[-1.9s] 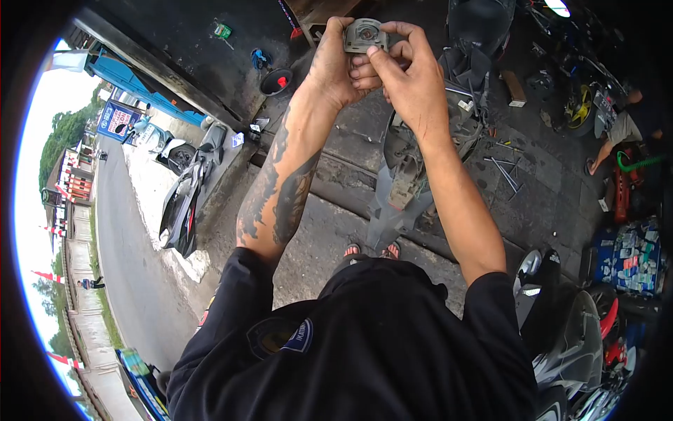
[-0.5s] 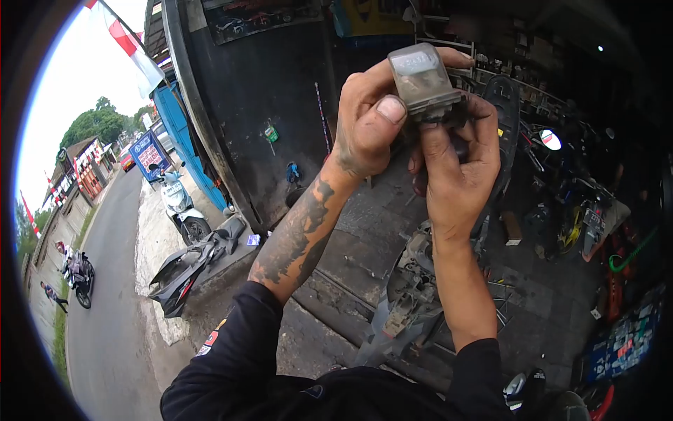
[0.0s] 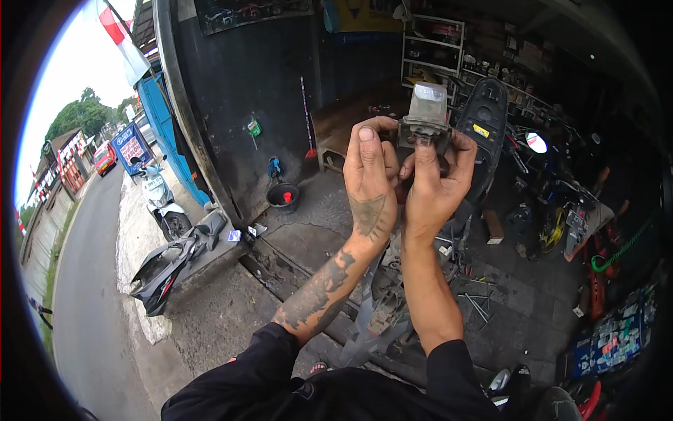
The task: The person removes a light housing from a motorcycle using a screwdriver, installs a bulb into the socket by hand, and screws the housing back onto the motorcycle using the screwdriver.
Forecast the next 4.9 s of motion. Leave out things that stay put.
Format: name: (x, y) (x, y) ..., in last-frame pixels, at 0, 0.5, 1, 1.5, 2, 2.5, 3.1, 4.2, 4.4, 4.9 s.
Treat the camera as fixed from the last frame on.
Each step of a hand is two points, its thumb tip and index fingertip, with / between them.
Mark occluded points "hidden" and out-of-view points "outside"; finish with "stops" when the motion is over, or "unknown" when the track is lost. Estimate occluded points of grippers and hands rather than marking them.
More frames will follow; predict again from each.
gray light housing with clear lens: (426, 116) (361, 158) (342, 278) (419, 309) (413, 305) stops
red-handled screwdriver: (405, 189) (391, 186) (420, 299) (429, 348) (425, 339) (409, 329) (388, 315) (405, 294) (406, 278) (406, 273)
small LED bulb: hidden (368, 203) hidden hidden hidden hidden (411, 299) (400, 282) (393, 269) (395, 263)
left hand: (362, 126)/(394, 124) (330, 171)/(367, 170) (339, 295)/(345, 300) (334, 338)/(339, 344) (349, 312)/(354, 321) (370, 303)/(382, 319) (392, 283)/(388, 282) (376, 280)/(377, 272) (377, 274)/(379, 265) (384, 278)/(386, 267)
right hand: (418, 141)/(437, 134) (374, 172)/(382, 163) (351, 284)/(356, 280) (428, 310)/(430, 307) (424, 310)/(425, 317) (373, 328)/(374, 315) (408, 298)/(413, 300) (398, 284)/(404, 282) (393, 272)/(399, 267) (396, 269)/(401, 262)

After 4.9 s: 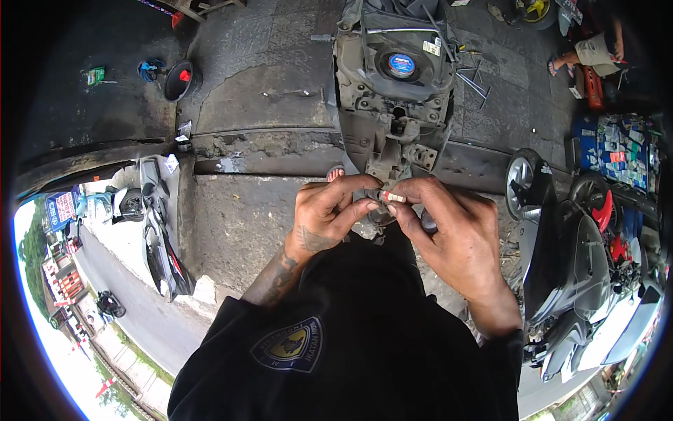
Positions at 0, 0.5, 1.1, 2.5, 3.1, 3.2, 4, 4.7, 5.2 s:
red-handled screwdriver: (428, 221) (429, 221) (431, 283) (519, 296) (507, 284) (500, 277) (501, 245) hidden hidden
small LED bulb: (393, 197) (396, 201) (409, 279) (487, 302) (473, 284) (466, 277) (471, 232) hidden hidden
black bulb socket with wire: (372, 196) (375, 199) (400, 278) (445, 291) (447, 278) (442, 274) (440, 237) (432, 286) (425, 278)
left hand: (376, 202)/(370, 180) (380, 206)/(377, 184) (402, 281)/(403, 272) (450, 310)/(438, 283) (450, 295)/(442, 271) (445, 291)/(438, 265) (448, 258)/(419, 242) (419, 298)/(413, 293) (419, 293)/(415, 288)
right hand: (400, 208)/(409, 195) (400, 211)/(411, 199) (410, 282)/(415, 274) (483, 305)/(493, 296) (467, 290)/(478, 282) (460, 282)/(469, 272) (463, 244)/(464, 225) (448, 286)/(446, 279) (437, 282)/(436, 276)

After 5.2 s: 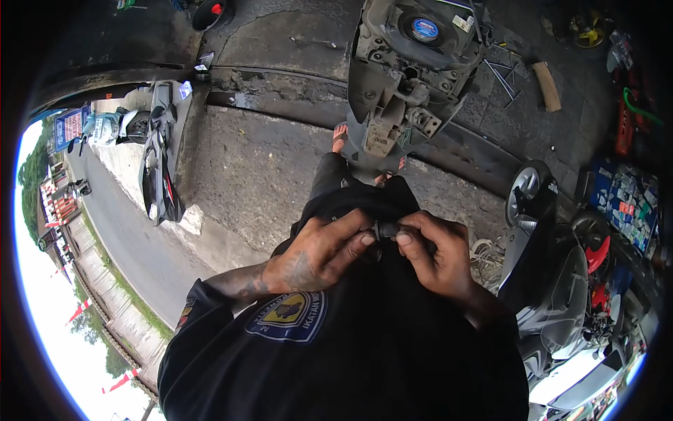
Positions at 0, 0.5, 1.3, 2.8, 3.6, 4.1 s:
red-handled screwdriver: hidden hidden (459, 184) hidden (470, 208) hidden
small LED bulb: hidden hidden (400, 109) hidden (452, 163) (432, 129)
black bulb socket with wire: (386, 230) (388, 228) (391, 127) (459, 203) (462, 176) (450, 141)
left hand: (374, 244)/(372, 238) (371, 233)/(364, 233) (379, 138)/(387, 155) (465, 196)/(444, 185) (415, 124)/(409, 107) (409, 129)/(416, 104)
right hand: (398, 238)/(399, 234) (402, 235)/(406, 224) (431, 166)/(436, 149) (457, 220)/(467, 192) (463, 185)/(472, 179) (444, 139)/(450, 133)

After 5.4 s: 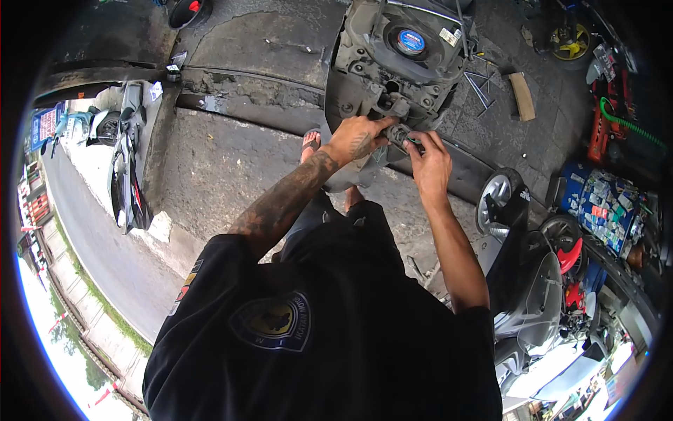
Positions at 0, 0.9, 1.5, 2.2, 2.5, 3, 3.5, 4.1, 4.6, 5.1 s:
gray light housing with clear lens: (397, 134) (397, 132) (397, 131) (396, 133) (398, 131) (397, 132) (397, 132) (400, 135) (426, 157) (404, 136)
left hand: (386, 143)/(397, 118) (384, 141)/(395, 118) (384, 140)/(396, 116) (384, 139)/(393, 120) (385, 139)/(395, 118) (384, 139)/(393, 119) (384, 140)/(394, 119) (388, 145)/(390, 124) (409, 126)/(408, 154) (399, 149)/(388, 130)
right hand: (409, 142)/(414, 136) (407, 136)/(411, 131) (404, 139)/(410, 135) (403, 135)/(410, 128) (408, 137)/(411, 130) (406, 135)/(412, 133) (409, 133)/(414, 127) (416, 138)/(420, 133) (438, 149)/(437, 135) (400, 161)/(407, 141)

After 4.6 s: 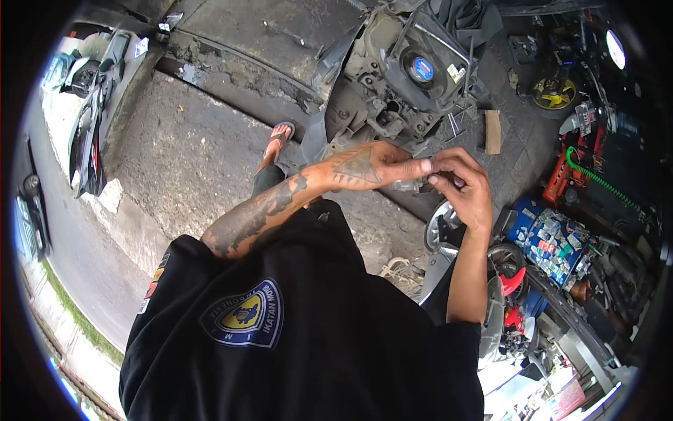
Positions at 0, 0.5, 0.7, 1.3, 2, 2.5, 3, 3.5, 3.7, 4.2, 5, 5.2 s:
gray light housing with clear lens: (423, 182) (404, 158) (399, 172) (409, 216) (363, 224) (359, 221) (335, 213) (326, 179) (330, 167) stops
red-handled screwdriver: hidden (386, 225) (378, 226) (388, 247) hidden hidden hidden hidden (307, 217) (309, 213) (322, 218) (323, 218)
black bulb socket with wire: (404, 157) (405, 156) (400, 171) (409, 213) (363, 221) (361, 218) (335, 210) (327, 176) (331, 166) (336, 163) hidden hidden
left hand: (424, 155)/(404, 175) (398, 169)/(389, 148) (386, 182)/(380, 160) (350, 152)/(345, 167) (384, 177)/(375, 185) (391, 185)/(380, 183) (376, 162)/(365, 169) (341, 151)/(338, 144) (339, 156)/(344, 144) (352, 149)/(363, 136) (329, 170)/(313, 170) (331, 167)/(316, 173)
right hand: (434, 177)/(438, 165) (399, 181)/(405, 162) (403, 182)/(401, 174) (417, 220)/(413, 215) (368, 232)/(371, 222) (363, 230)/(367, 215) (333, 225)/(345, 211) (325, 187)/(328, 186) (330, 178)/(332, 181) (337, 172)/(338, 179) stops

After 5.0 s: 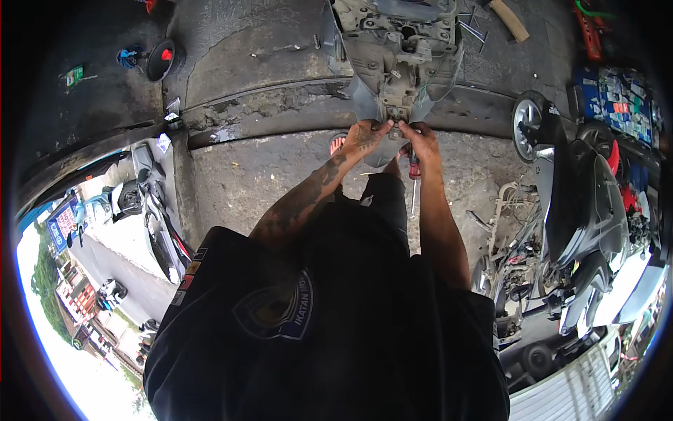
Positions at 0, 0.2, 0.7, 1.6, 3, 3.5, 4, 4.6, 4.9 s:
left hand: (394, 124)/(380, 133) (394, 119)/(384, 135) (394, 115)/(386, 135) (397, 115)/(380, 136) (398, 123)/(394, 143) (393, 119)/(400, 137) (389, 120)/(405, 133) (386, 119)/(407, 128) (391, 123)/(398, 135)
right hand: (402, 121)/(407, 126) (402, 125)/(406, 130) (402, 120)/(406, 126) (402, 120)/(406, 125) (406, 122)/(407, 131) (421, 128)/(419, 134) (414, 142)/(415, 138) (400, 144)/(404, 139) (418, 146)/(420, 141)

